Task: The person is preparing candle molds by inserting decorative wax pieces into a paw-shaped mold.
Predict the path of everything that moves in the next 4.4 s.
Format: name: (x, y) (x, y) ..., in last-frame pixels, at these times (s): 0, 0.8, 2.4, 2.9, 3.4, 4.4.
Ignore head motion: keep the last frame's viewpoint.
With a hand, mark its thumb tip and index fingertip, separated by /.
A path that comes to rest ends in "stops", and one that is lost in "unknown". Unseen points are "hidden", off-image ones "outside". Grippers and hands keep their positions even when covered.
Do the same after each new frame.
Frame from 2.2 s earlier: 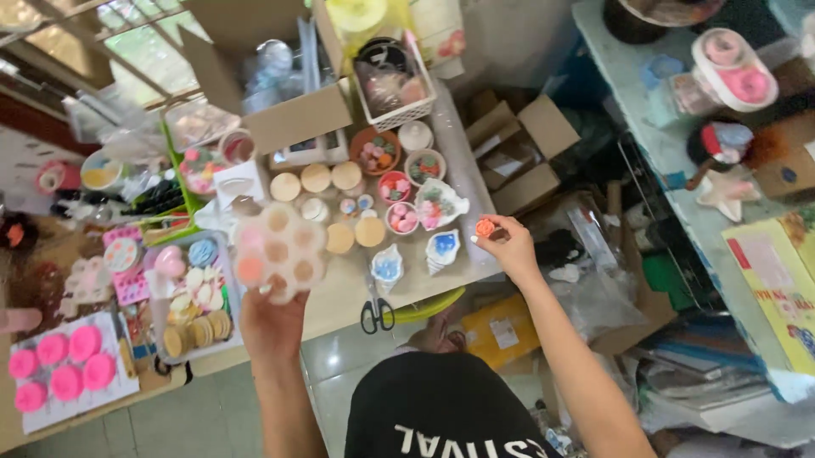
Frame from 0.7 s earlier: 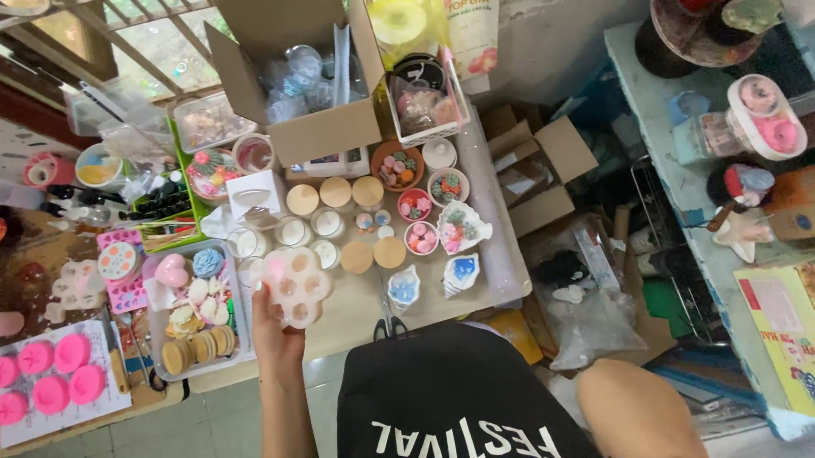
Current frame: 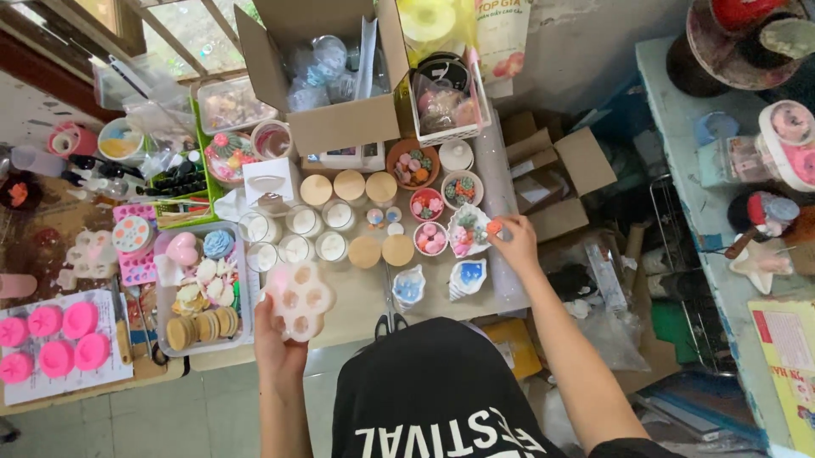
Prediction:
translucent round-cavity flower mold: (299, 300) (311, 299) (331, 301) (352, 301) (335, 304) (380, 305)
white shell dish of wax flowers: (470, 232) (470, 232) (561, 284) (575, 340) (590, 401) (468, 236)
orange wax flower: (494, 229) (486, 223) (566, 236) (585, 271) (607, 309) (479, 226)
orange wax flower: hidden hidden hidden hidden (306, 293) (353, 286)
pink wax flower: (280, 280) (293, 278) (315, 277) (344, 274) (325, 276) (377, 275)
left hand: (264, 298)/(279, 285) (277, 297)/(290, 285) (299, 295)/(313, 283) (322, 288)/(338, 278) (294, 291)/(320, 280) (339, 287)/(354, 291)
right hand: (488, 236)/(496, 219) (504, 355)/(512, 345) (625, 233)/(601, 250) unknown

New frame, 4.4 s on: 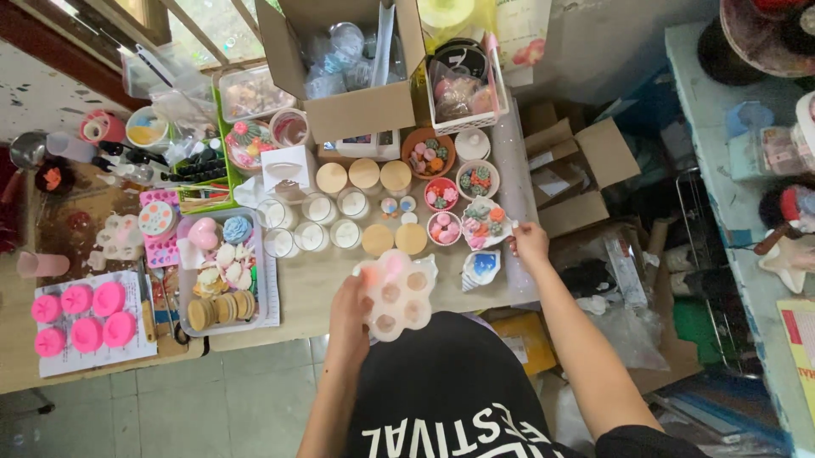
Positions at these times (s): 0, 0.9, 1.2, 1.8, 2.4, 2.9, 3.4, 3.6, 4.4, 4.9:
translucent round-cavity flower mold: (396, 294) (460, 299) (476, 312) (483, 320) (475, 327) (475, 325) (462, 339) (460, 345) (452, 343) (450, 346)
orange wax flower: (369, 275) (452, 275) (470, 283) (486, 283) (483, 293) (482, 295) (472, 309) (469, 316) (460, 312) (452, 311)
left hand: (355, 276)/(370, 279) (441, 260)/(450, 270) (453, 260)/(461, 277) (468, 255)/(479, 267) (469, 264)/(475, 280) (471, 262)/(474, 277) (463, 285)/(466, 297) (458, 295)/(460, 307) (454, 297)/(453, 298) (446, 291)/(447, 289)
right hand: (512, 224)/(512, 230) (475, 269)/(469, 247) (483, 284)/(478, 270) (506, 292)/(499, 278) (497, 314)/(480, 275) (488, 312)/(476, 275) (475, 324)/(468, 294) (476, 331)/(466, 300) (461, 323)/(469, 303) (451, 321)/(460, 301)

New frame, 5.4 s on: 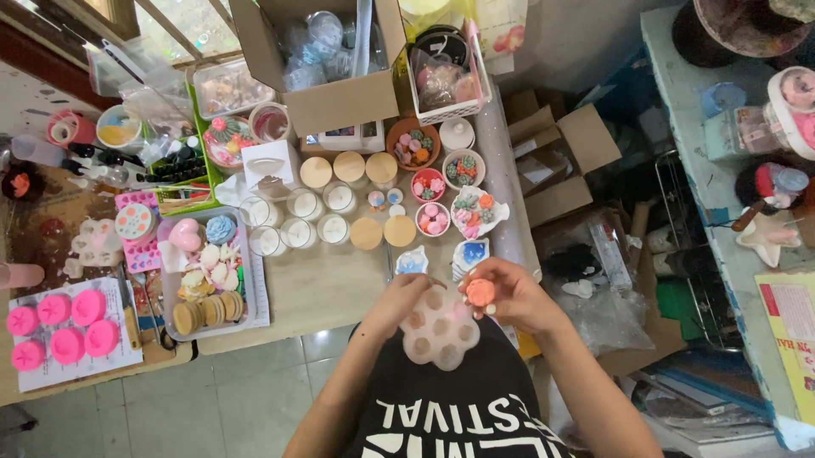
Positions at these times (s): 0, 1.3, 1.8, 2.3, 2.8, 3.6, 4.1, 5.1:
translucent round-cavity flower mold: (439, 327) (458, 298) (467, 317) (465, 325) (462, 330) (433, 287) (362, 297) (377, 292)
orange wax flower: (480, 291) (482, 230) (482, 230) (482, 230) (482, 230) (482, 230) (482, 230) hidden
pink wax flower: hidden (455, 272) (468, 280) (465, 284) (467, 296) (537, 244) (532, 199) hidden
left hand: (427, 281)/(442, 289) (443, 266)/(446, 266) (448, 263)/(460, 272) (450, 262)/(465, 273) (460, 271)/(471, 278) (408, 260)/(422, 258) (329, 284)/(342, 278) (339, 291)/(351, 282)
right hand: (487, 308)/(474, 275) (470, 273)/(464, 256) (497, 280)/(479, 266) (488, 296)/(477, 273) (488, 311)/(470, 277) (537, 267)/(527, 228) (523, 211)/(529, 189) (439, 251)/(427, 234)

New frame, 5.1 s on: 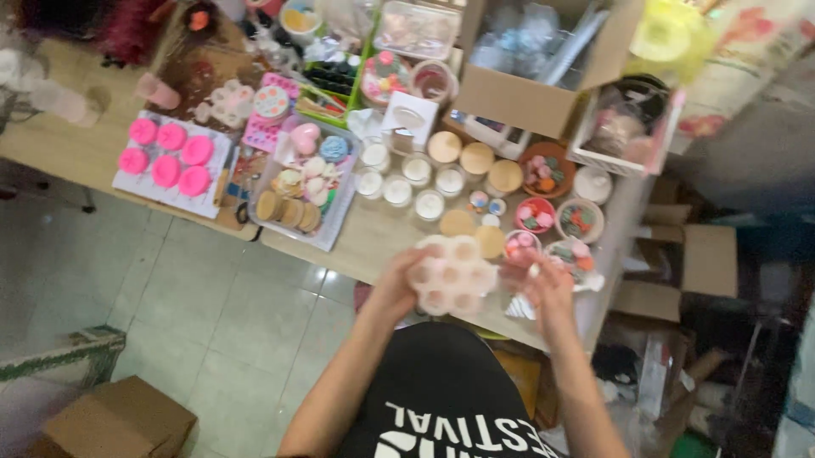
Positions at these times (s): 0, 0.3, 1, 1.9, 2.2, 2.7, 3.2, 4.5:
translucent round-cavity flower mold: (452, 275) (459, 257) (423, 285) (243, 78) (250, 73) stops
translucent paw-shaped succulent mold: (230, 103) (230, 103) (230, 103) (150, 104) (139, 83) (191, 80) (365, 167) (552, 247)
gray-green wax succulent: hidden hidden hidden (175, 97) (167, 77) (218, 91) (393, 203) (515, 295)
left hand: (421, 253)/(434, 251) (406, 217)/(410, 210) (240, 107)/(218, 87) (133, 115)/(138, 117) (115, 96)/(118, 94) (159, 60)/(168, 54) (335, 172)/(370, 121) (502, 270)/(528, 224)
right hand: (529, 275)/(526, 252) (470, 265)/(486, 256) (434, 285)/(447, 280) (252, 82)/(264, 85) (253, 86)/(256, 89) (232, 97)/(248, 97) (419, 219)/(426, 205) (570, 296)/(575, 255)

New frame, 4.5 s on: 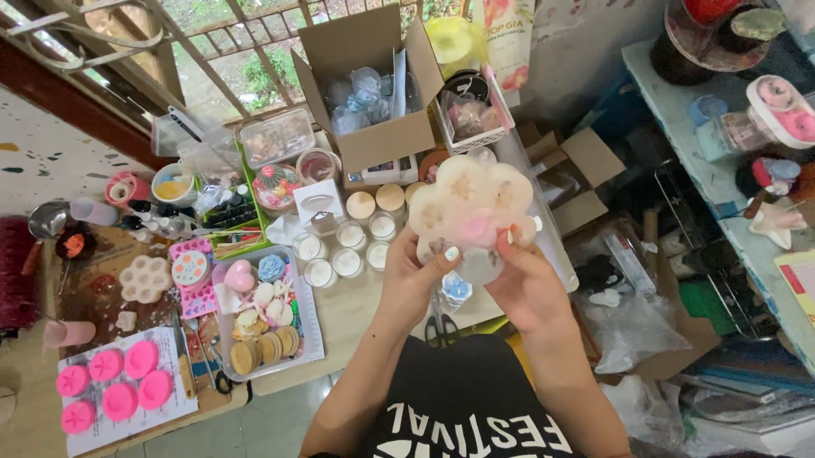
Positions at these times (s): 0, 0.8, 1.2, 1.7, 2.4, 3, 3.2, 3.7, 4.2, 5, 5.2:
translucent paw-shaped succulent mold: (472, 216) (477, 224) (481, 223) (573, 218) (676, 186) (668, 166) (598, 167) (471, 195) (445, 220) (431, 227) (423, 237)
gray-green wax succulent: (478, 265) (478, 275) (485, 267) (572, 257) (622, 228) (665, 203) (600, 208) (479, 240) (472, 269) (466, 275) (461, 285)
left hand: (457, 253)/(449, 217) (456, 259)/(453, 218) (467, 254)/(450, 217) (562, 240)/(553, 212) (674, 191)/(651, 181) (673, 184)/(659, 141) (598, 187)/(585, 150) (454, 218)/(455, 190) (443, 266)/(439, 217) (440, 273)/(444, 234) (430, 287)/(438, 237)
right hand: (507, 238)/(490, 215) (511, 250)/(492, 233) (514, 249)/(501, 229) (593, 264)/(584, 242) (692, 244)/(682, 248) (685, 203)/(674, 192) (627, 207)/(611, 195) (509, 232)/(503, 197) (490, 247)/(469, 217) (474, 258)/(446, 247) (479, 266)/(452, 250)

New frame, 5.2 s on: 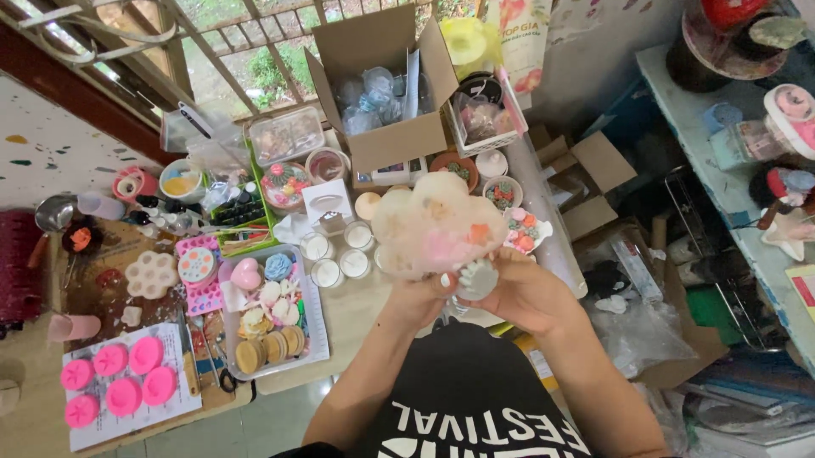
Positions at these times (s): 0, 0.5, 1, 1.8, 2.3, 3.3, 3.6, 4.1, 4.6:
translucent paw-shaped succulent mold: (439, 230) (435, 222) (439, 226) (411, 213) (419, 217) (407, 228) (396, 233) (419, 235) (439, 244)
gray-green wax succulent: (476, 279) (475, 262) (481, 255) (505, 266) (499, 267) hidden hidden hidden (551, 279)
left hand: (447, 279)/(454, 231) (451, 262)/(442, 222) (462, 266)/(457, 242) (420, 247)/(427, 212) (435, 255)/(435, 221) (425, 256)/(419, 240) (417, 260)/(410, 246) (436, 264)/(433, 248) (444, 260)/(438, 243)
right hand: (495, 260)/(468, 244) (477, 256)/(469, 241) (501, 255)/(487, 239) (527, 265)/(500, 250) (464, 256)/(472, 246) (436, 241)/(430, 248) (425, 246)/(422, 253) (452, 251)/(448, 257) (556, 260)/(550, 257)

